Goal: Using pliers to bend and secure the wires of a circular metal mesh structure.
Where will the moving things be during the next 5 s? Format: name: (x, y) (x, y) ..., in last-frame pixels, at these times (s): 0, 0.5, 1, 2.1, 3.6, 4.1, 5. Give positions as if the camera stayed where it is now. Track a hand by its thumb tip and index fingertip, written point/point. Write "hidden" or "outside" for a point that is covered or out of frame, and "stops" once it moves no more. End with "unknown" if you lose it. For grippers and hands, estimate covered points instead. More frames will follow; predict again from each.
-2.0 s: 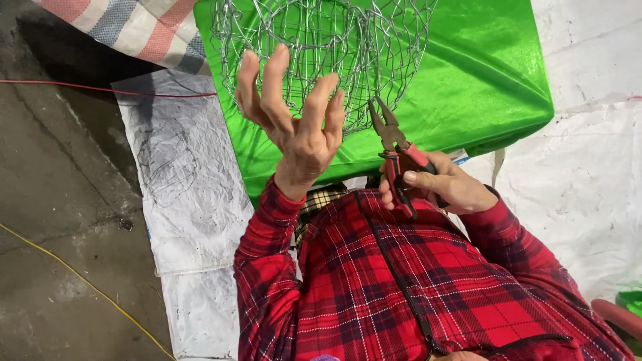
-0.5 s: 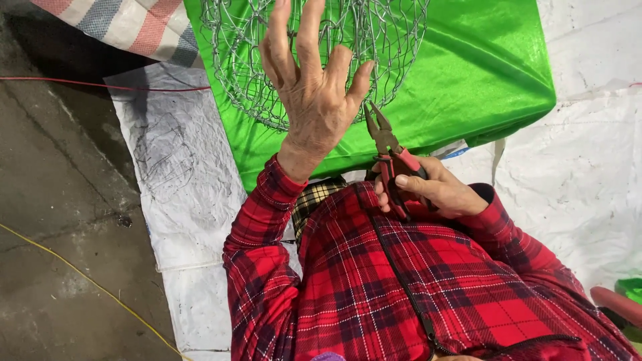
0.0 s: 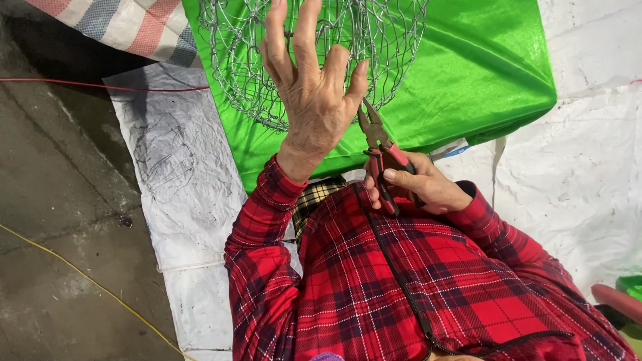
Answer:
pliers with red and black handles: (382, 150) (380, 151) (384, 156) (412, 130) (403, 130) (402, 134) (404, 136)
left hand: (365, 53)/(343, 66) (368, 53)/(347, 64) (370, 52)/(346, 59) (362, 16)/(379, 8) (381, 14)/(386, 14) (386, 27)/(397, 21) (395, 43)/(397, 35)
right hand: (387, 175)/(374, 172) (380, 174)/(370, 171) (392, 180)/(378, 179) (419, 158)/(414, 150) (399, 152)/(393, 140) (404, 158)/(390, 141) (402, 155)/(397, 147)

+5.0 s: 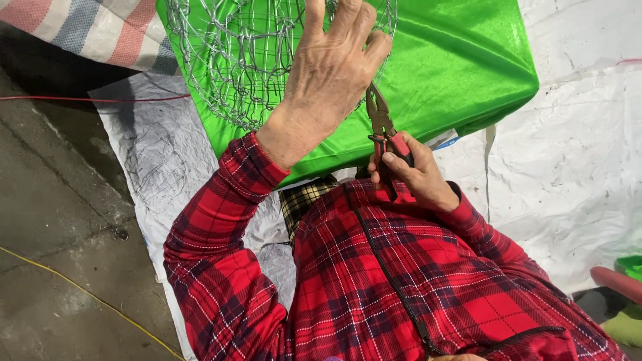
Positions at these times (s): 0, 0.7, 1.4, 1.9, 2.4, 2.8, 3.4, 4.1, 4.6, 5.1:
wire mesh basket: (281, 45) (285, 41) (297, 56) (279, 58) (265, 51) (264, 57) (261, 65) (267, 59) (273, 55) (269, 59)
pliers with red and black handles: (386, 137) (478, 31) outside outside (382, 6) (412, 56) (348, 156) (343, 142) stops
left hand: (367, 47)/(367, 38) (253, 99)/(226, 85) (219, 65)/(220, 77) (165, 82)/(147, 52) (134, 8)/(151, 25) unknown
right hand: (386, 156)/(381, 148) (455, 68)/(459, 44) outside outside (376, 9)/outside (412, 87)/(404, 69) (367, 173)/(348, 163) (369, 154)/(361, 155) (363, 156)/(353, 152) (361, 156)/(354, 156)

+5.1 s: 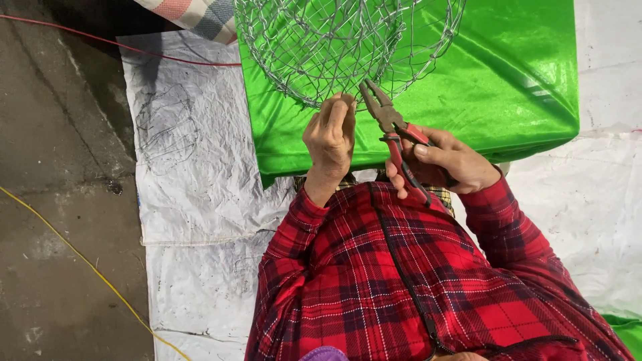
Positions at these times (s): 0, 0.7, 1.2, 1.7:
pliers with red and black handles: (395, 131) (387, 138) stops
right hand: (414, 148)/(403, 146) (406, 156)/(399, 154) (394, 156)/(391, 158) (401, 154)/(384, 148)

